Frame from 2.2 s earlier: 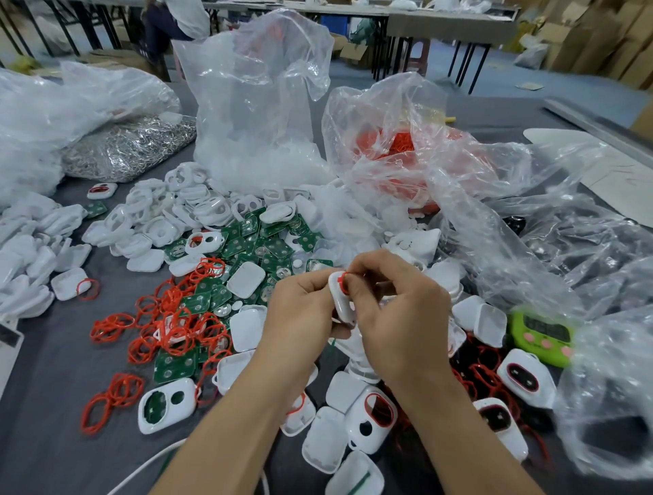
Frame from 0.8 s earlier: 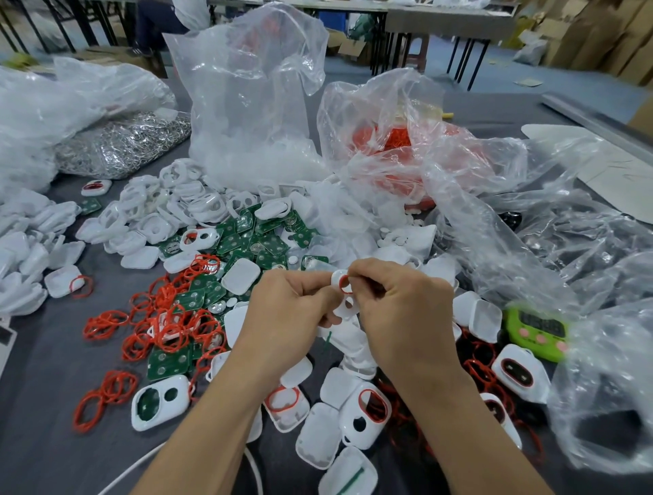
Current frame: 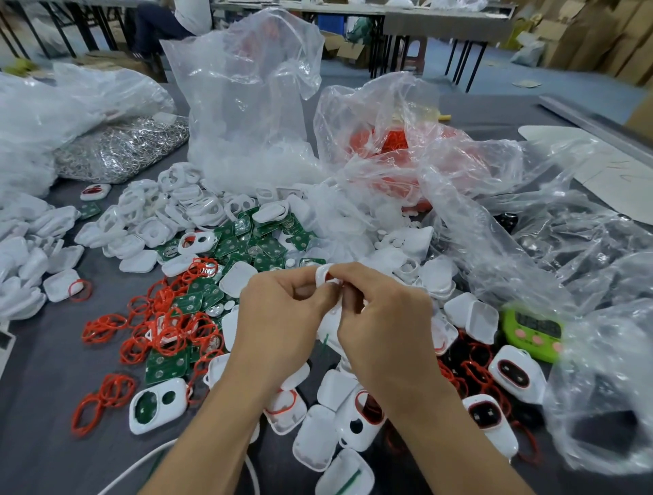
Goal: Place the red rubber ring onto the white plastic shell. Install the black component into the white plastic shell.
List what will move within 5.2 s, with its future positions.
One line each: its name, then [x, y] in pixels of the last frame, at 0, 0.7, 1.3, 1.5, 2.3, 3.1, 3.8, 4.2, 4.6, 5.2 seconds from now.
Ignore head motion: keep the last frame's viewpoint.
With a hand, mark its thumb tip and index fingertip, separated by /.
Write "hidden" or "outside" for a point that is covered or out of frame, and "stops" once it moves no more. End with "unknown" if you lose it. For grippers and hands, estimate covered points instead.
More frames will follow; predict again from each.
white plastic shell with two openings: [326, 283] [339, 290] [340, 296] [341, 302] [336, 300] [339, 304] [337, 309] [335, 303] [341, 299] [350, 276]
red rubber ring: [341, 284] [339, 283] [337, 286] [337, 291] [333, 291] [335, 291] [335, 296] [334, 294] [342, 288] [348, 271]
left hand: [335, 282]/[350, 281] [338, 289]/[349, 273] [346, 295]/[356, 261] [344, 299]/[358, 269] [344, 296]/[359, 271] [348, 297]/[364, 264] [341, 306]/[356, 282] [349, 301]/[350, 273] [338, 291]/[357, 278] [351, 288]/[343, 244]
right hand: [351, 285]/[329, 271] [353, 282]/[349, 274] [345, 283]/[342, 292] [348, 288]/[343, 301] [345, 289]/[355, 300] [348, 288]/[350, 300] [348, 291]/[360, 307] [344, 289]/[355, 300] [342, 286]/[348, 290] [350, 274]/[343, 260]

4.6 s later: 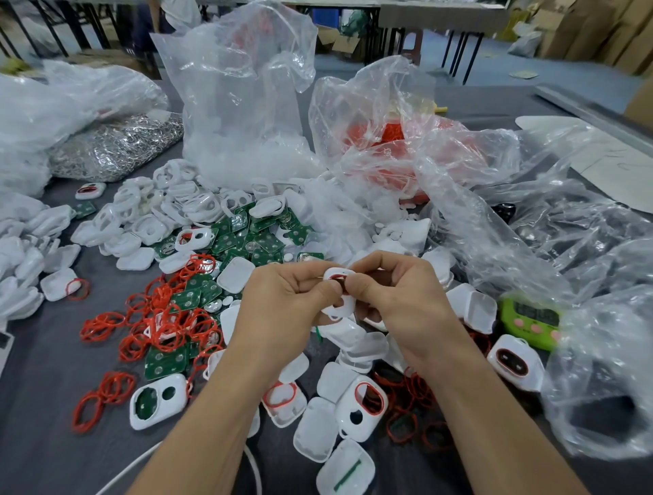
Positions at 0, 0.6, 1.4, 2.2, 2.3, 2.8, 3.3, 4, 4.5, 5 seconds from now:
white plastic shell with two openings: [339, 292] [348, 270] [333, 279] [340, 285] [339, 286] [338, 287] [338, 283] [334, 283] [348, 278] [351, 282]
red rubber ring: [340, 282] [346, 264] [336, 270] hidden hidden hidden hidden hidden hidden hidden
clear plastic bag of black components: [525, 235] [525, 235] [558, 225] [591, 225] [589, 227] [564, 229] [534, 236] stops
left hand: [336, 284]/[355, 271] [349, 281]/[340, 237] [328, 270]/[339, 261] [342, 269]/[347, 264] [340, 271]/[345, 265] [334, 270]/[344, 264] [341, 267]/[347, 265] [334, 271]/[333, 254] [342, 294]/[353, 257] [341, 287]/[358, 263]
right hand: [340, 280]/[346, 283] [348, 267]/[341, 253] [501, 222]/[492, 221] [444, 220]/[441, 206] [462, 222]/[449, 207] [483, 232]/[475, 236] [359, 261]/[363, 253] [361, 274]/[364, 259] [359, 266]/[356, 260] [350, 265]/[377, 271]

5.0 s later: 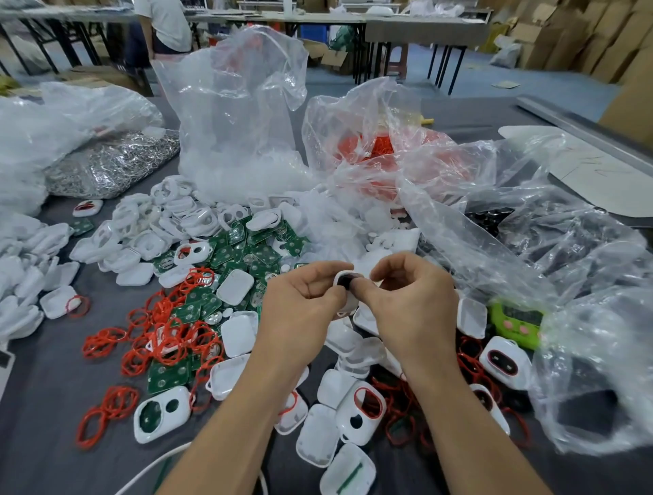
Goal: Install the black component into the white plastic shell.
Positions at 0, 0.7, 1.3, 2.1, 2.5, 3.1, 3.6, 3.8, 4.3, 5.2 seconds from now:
white plastic shell with two openings: [347, 290] [348, 283] [335, 280] [348, 284] [345, 275] [345, 272] [323, 282] [317, 275] [326, 278] [346, 282]
red rubber ring: hidden hidden hidden [358, 286] [346, 270] [336, 271] [328, 271] [318, 265] [328, 266] hidden
black oval component: [347, 281] [347, 278] [352, 282] [358, 286] [346, 270] [354, 277] [370, 278] [368, 278] [362, 276] [343, 276]
left hand: [337, 295]/[353, 272] [343, 292]/[353, 263] [351, 289]/[347, 244] [364, 302]/[354, 246] [361, 282]/[345, 247] [344, 265]/[353, 266] [309, 253]/[334, 271] [299, 251]/[325, 268] [315, 256]/[336, 266] [340, 296]/[352, 266]
right hand: [345, 274]/[371, 278] [358, 275]/[358, 271] [357, 275]/[339, 279] [363, 272]/[349, 275] [360, 274]/[342, 277] [353, 275]/[338, 275] [370, 284]/[367, 269] [381, 283]/[371, 285] [372, 272]/[366, 263] [346, 268]/[355, 275]

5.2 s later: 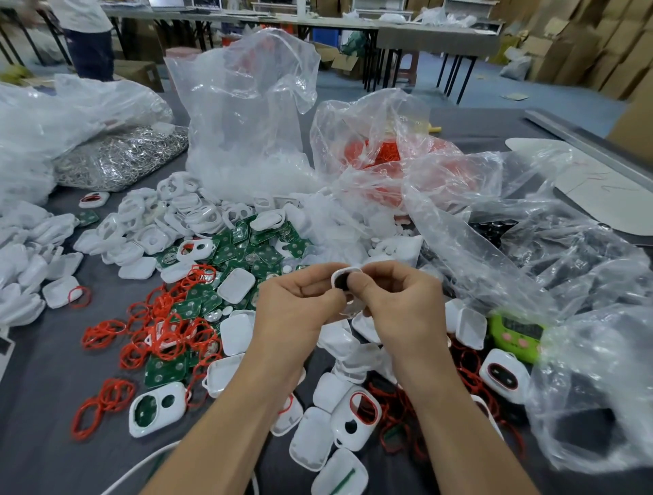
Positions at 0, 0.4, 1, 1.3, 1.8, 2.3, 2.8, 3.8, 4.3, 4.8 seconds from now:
white plastic shell with two openings: [347, 287] [343, 300] [340, 303] [343, 298] [336, 297] [326, 290] [287, 281] [304, 290] [308, 284] [312, 284]
black oval component: [344, 281] [341, 290] [342, 291] [342, 292] [335, 291] hidden hidden [305, 281] [310, 274] [311, 275]
left hand: [340, 300]/[354, 271] [338, 296]/[352, 274] [335, 293]/[348, 284] [340, 302]/[356, 279] [328, 294]/[348, 279] [320, 280]/[337, 278] [296, 272]/[303, 262] [309, 289]/[323, 272] [310, 277]/[324, 261] [290, 253]/[327, 258]
right hand: [347, 273]/[356, 279] [345, 284]/[350, 295] [344, 289]/[346, 298] [349, 283]/[353, 293] [341, 292]/[341, 298] [328, 283]/[327, 289] [403, 251]/[390, 241] [387, 261]/[381, 263] [361, 269]/[360, 264] [357, 277]/[345, 270]

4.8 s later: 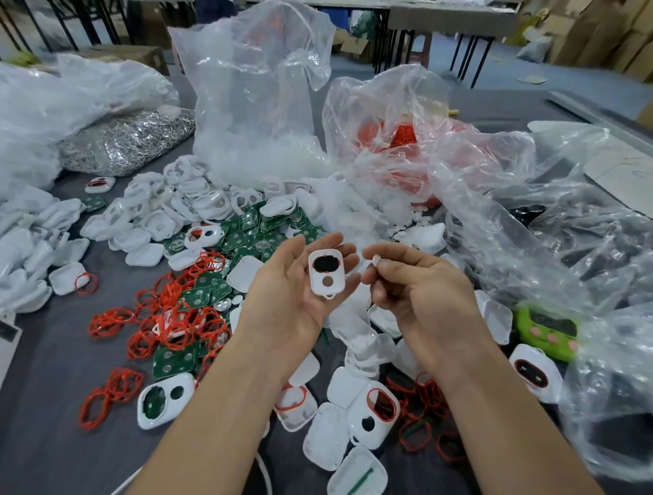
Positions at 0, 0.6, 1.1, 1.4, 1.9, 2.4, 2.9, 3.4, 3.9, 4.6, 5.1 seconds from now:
white plastic shell with two openings: [326, 274] [325, 275] [327, 276] [327, 274] [319, 273] [337, 268] [354, 274] [357, 275] [358, 275] [358, 272] [362, 269]
black oval component: [325, 263] [325, 266] [327, 266] [327, 265] [316, 264] [332, 260] [349, 275] [352, 275] [350, 276] [349, 272] [354, 265]
small translucent round cover: [377, 260] hidden hidden hidden hidden [357, 272] [362, 274] [364, 275] [365, 275] hidden hidden
left hand: [303, 240]/[343, 246] [308, 242]/[343, 247] [311, 243]/[345, 247] [309, 243]/[343, 248] [307, 253]/[335, 239] [344, 272]/[338, 228] [354, 304]/[354, 239] [354, 307]/[357, 243] [355, 305]/[358, 244] [352, 304]/[354, 238] [356, 272]/[364, 247]
right hand: [375, 266]/[362, 258] [369, 262]/[371, 264] [375, 267]/[372, 260] [377, 266]/[375, 261] [357, 267]/[356, 273] [363, 261]/[361, 259] [358, 268]/[361, 270] [364, 264]/[367, 260] [364, 266]/[366, 268] [364, 253]/[368, 261] [372, 253]/[376, 267]

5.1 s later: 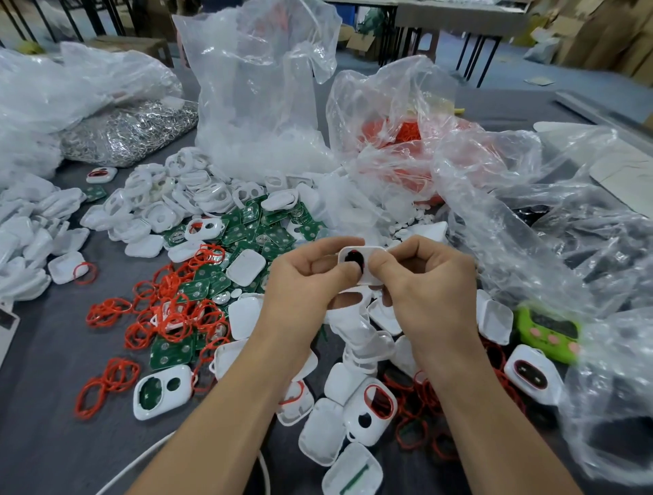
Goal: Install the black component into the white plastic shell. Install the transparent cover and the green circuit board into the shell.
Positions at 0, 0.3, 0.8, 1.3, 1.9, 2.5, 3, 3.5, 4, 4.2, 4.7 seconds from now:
white plastic shell with two openings: [362, 265] [352, 273] [358, 273] [356, 275] [364, 253] [313, 222] [211, 206] [246, 211] [283, 222] [287, 225] [289, 228]
black oval component: [354, 261] [342, 267] [350, 268] [348, 272] [358, 249] [306, 218] [204, 202] [241, 206] [279, 216] [282, 219] [285, 222]
small translucent round cover: hidden hidden hidden hidden hidden [319, 228] [218, 212] [250, 219] [287, 230] [290, 233] [292, 236]
left hand: [357, 268]/[365, 243] [351, 270]/[359, 253] [350, 267]/[363, 256] [339, 263]/[361, 258] [368, 271]/[369, 238] [298, 222]/[325, 208] [188, 205]/[221, 186] [227, 210]/[261, 194] [266, 219]/[297, 208] [270, 222]/[302, 212] [273, 223]/[306, 215]
right hand: [372, 249]/[376, 263] [361, 258]/[365, 271] [366, 267]/[370, 276] [364, 268]/[366, 275] [365, 264]/[377, 273] [369, 237]/[369, 272] [293, 286]/[287, 288] [376, 269]/[370, 240] [391, 255]/[396, 259] [404, 249]/[403, 255] [437, 274]/[425, 274]

